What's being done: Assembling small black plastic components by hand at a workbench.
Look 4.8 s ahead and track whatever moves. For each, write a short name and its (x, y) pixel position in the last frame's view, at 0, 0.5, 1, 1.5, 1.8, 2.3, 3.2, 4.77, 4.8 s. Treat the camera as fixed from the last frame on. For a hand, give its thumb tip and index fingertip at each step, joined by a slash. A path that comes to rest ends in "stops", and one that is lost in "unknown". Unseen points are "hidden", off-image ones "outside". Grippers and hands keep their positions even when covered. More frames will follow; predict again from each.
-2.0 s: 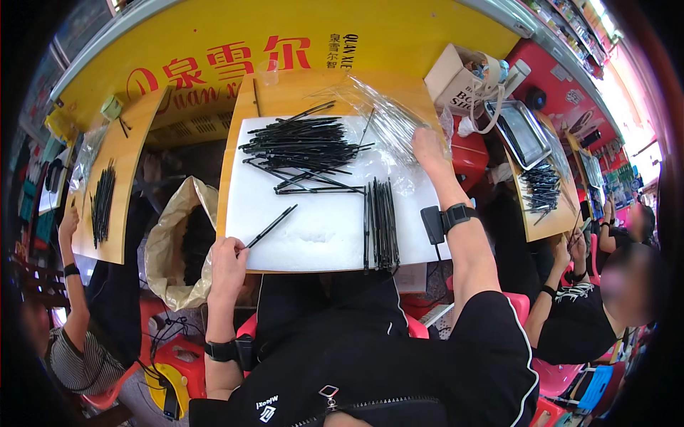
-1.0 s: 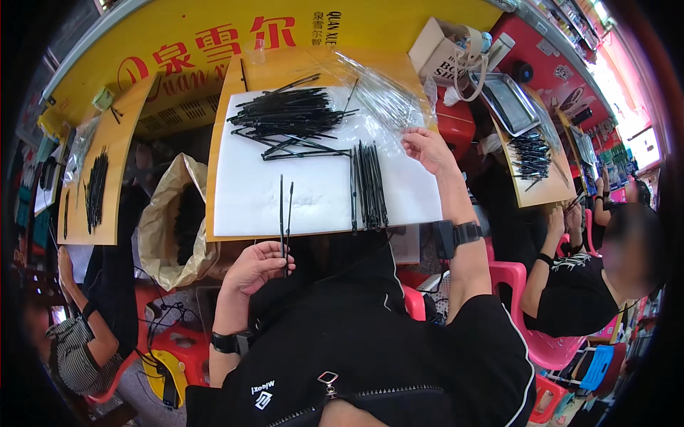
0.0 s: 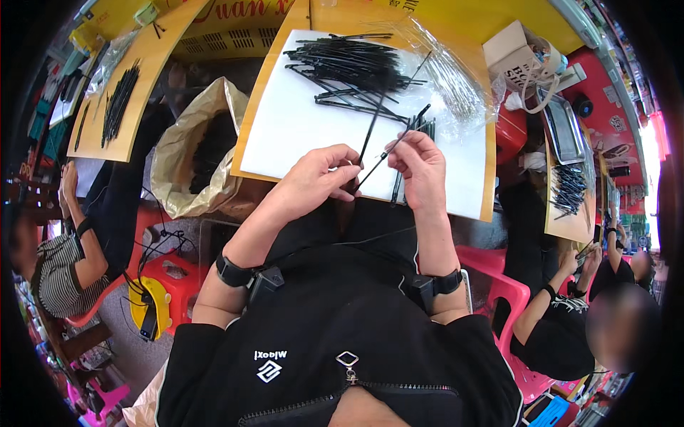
black hinged rib: (378, 147) (362, 142) (367, 143) (365, 140) (362, 139) (359, 137) (368, 144) (428, 163) (428, 164)
thin silver wire: (407, 129) (383, 156) (378, 160) (380, 160) (382, 157) (394, 145) (387, 146) hidden hidden
left hand: (356, 168)/(362, 168) (343, 161)/(350, 165) (346, 165)/(354, 168) (344, 165)/(352, 167) (343, 167)/(352, 169) (344, 170)/(348, 170) (349, 173)/(351, 176) (320, 96)/(325, 87) (318, 95)/(324, 87)
right hand: (399, 142)/(398, 137) (369, 166)/(368, 161) (368, 166)/(367, 163) (369, 165)/(368, 162) (369, 165)/(368, 160) (373, 161)/(371, 157) (382, 151)/(375, 144) (429, 153)/(437, 149) (432, 151)/(439, 148)

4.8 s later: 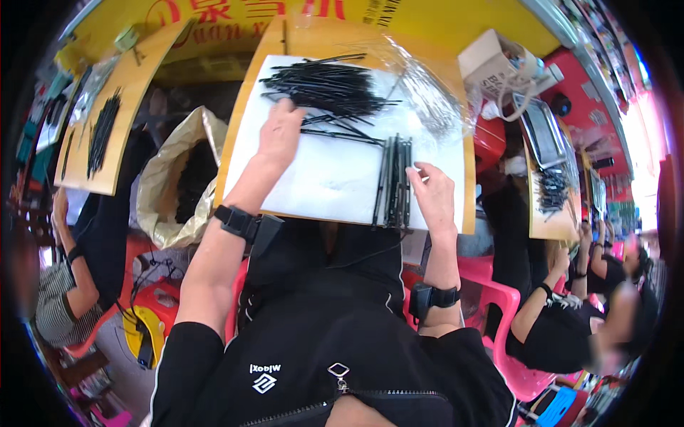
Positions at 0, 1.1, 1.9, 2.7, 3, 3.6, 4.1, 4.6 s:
black hinged rib: hidden (307, 116) (318, 153) (370, 197) (367, 204) stops
thin silver wire: hidden hidden (375, 194) (390, 205) (391, 205) (384, 207) (383, 208) (386, 216)
left hand: (295, 122)/(301, 113) (278, 103)/(286, 92) (294, 168)/(294, 165) (351, 222)/(358, 220) (346, 233)/(357, 230) (347, 234)/(356, 230) (347, 239)/(356, 234) (349, 242)/(358, 240)
right hand: (411, 171)/(417, 167) (435, 192)/(433, 184) (373, 197)/(367, 195) (381, 210)/(380, 209) (378, 217)/(376, 216) (372, 220)/(370, 220) stops

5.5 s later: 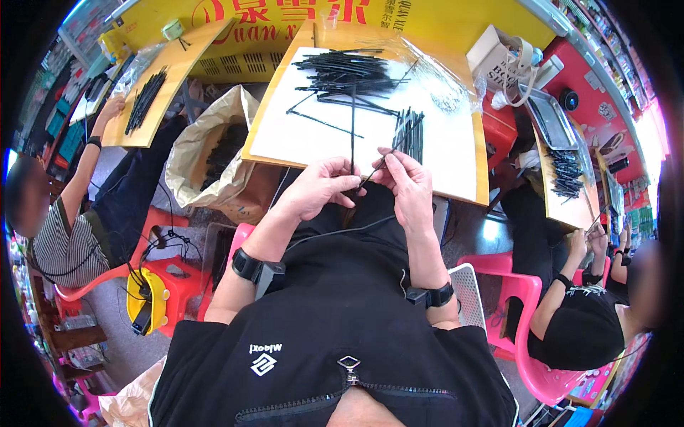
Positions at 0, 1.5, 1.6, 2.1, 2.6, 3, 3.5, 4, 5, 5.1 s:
black hinged rib: (366, 155) (402, 143) (396, 146) hidden hidden hidden hidden hidden hidden hidden
black hinged rib: (312, 114) (312, 114) (312, 114) (310, 111) (313, 108) (287, 124) (296, 114) (323, 137) (312, 135) (311, 134)
left hand: (358, 177)/(360, 175) (389, 163)/(384, 151) (389, 160)/(384, 147) (286, 115)/(284, 113) (290, 120)/(282, 119) (258, 150)/(260, 152) (276, 165)/(284, 163) (307, 183)/(310, 179) (300, 180)/(301, 177) (299, 180)/(300, 177)
right hand: (390, 156)/(380, 149) (429, 153)/(429, 142) (430, 154)/(431, 143) (436, 154)/(434, 147) (444, 98)/(446, 97) (445, 102)/(447, 103) (453, 106)/(454, 107) (456, 111)/(457, 114) (448, 108)/(453, 110) (447, 109)/(452, 110)

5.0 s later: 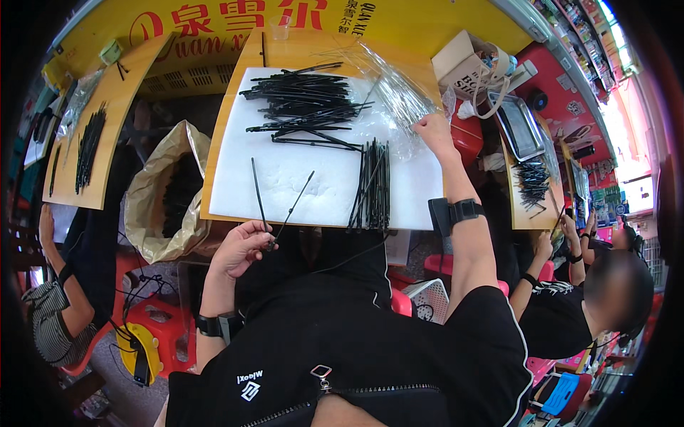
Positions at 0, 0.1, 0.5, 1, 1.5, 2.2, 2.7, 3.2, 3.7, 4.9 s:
black hinged rib: (276, 205) (275, 205) (254, 185) (291, 177) (330, 179) (329, 181) (327, 181) (328, 181) (324, 178) (332, 181)
thin silver wire: hidden hidden hidden (389, 119) (355, 170) (347, 188) (346, 188) (347, 188) (346, 187) (357, 185)
left hand: (267, 234)/(266, 229) (266, 234)/(266, 229) (255, 218)/(258, 213) (288, 198)/(291, 197) (312, 199)/(318, 202) (309, 201)/(319, 198) (307, 204)/(317, 198) (309, 204)/(318, 196) (307, 204)/(316, 195) (318, 215)/(314, 219)
right hand: (413, 126)/(418, 127) (412, 126)/(417, 126) (414, 126)/(417, 127) (401, 129)/(400, 127) (341, 185)/(339, 183) (337, 196)/(334, 192) (339, 196)/(334, 192) (338, 197)/(335, 193) (341, 193)/(339, 191) (342, 199)/(335, 190)

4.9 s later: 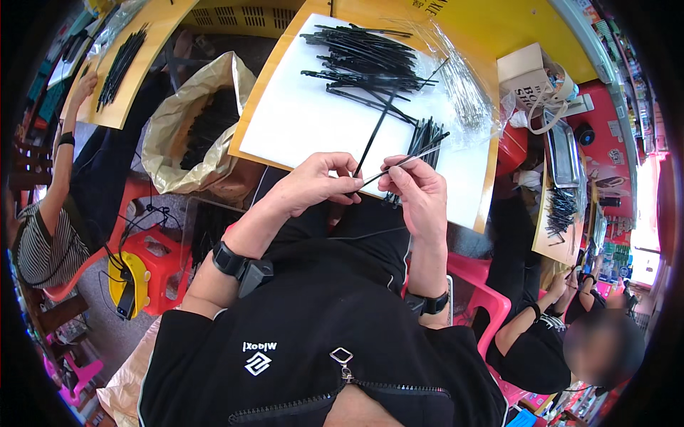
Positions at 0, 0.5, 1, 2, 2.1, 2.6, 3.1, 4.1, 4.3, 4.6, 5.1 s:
black hinged rib: (389, 147) (396, 148) (449, 174) hidden hidden hidden hidden hidden hidden hidden hidden
black hinged rib: hidden hidden hidden (354, 139) (346, 144) (377, 84) (370, 141) (391, 164) (392, 162) (393, 161) (393, 156)
thin silver wire: hidden hidden hidden hidden hidden (472, 106) (427, 144) (420, 159) (413, 166) (400, 174) (400, 173)
left hand: (362, 179)/(355, 182) (369, 183)/(363, 188) (358, 138)/(359, 127) (320, 144)/(315, 139) (311, 150)/(304, 145) (349, 101)/(344, 100) (352, 150)/(357, 148) (364, 178)/(367, 173) (366, 172)/(367, 169) stops
right hand: (392, 169)/(387, 158) (393, 163)/(389, 155) (446, 173)/(448, 171) (472, 116)/(475, 121) (470, 114)/(474, 119) (482, 114)/(475, 116) (433, 141)/(430, 139) (411, 165)/(409, 161) (405, 172)/(400, 170) (395, 172)/(390, 171) (391, 170)/(387, 171)

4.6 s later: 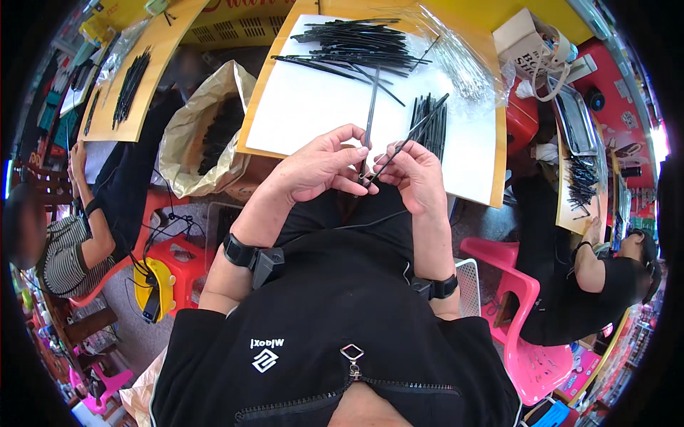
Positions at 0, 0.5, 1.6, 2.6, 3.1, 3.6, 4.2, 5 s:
black hinged rib: (388, 135) (387, 130) (394, 129) (389, 125) (386, 121) (400, 135) stops
thin silver wire: (401, 149) (401, 149) (405, 134) (401, 136) hidden hidden hidden hidden
left hand: (365, 146)/(368, 146) (363, 146)/(366, 144) (360, 159)/(365, 156) (364, 156)/(361, 156) (369, 163)/(371, 153) (363, 108)/(364, 100) (361, 72)/(361, 69) (340, 64)/(338, 58)
right hand: (395, 148)/(390, 148) (391, 147)/(387, 149) (393, 145)/(385, 136) (389, 139)/(390, 139) (422, 128)/(422, 121) (461, 142)/(461, 133) (470, 131)/(468, 124) (471, 98)/(468, 100)

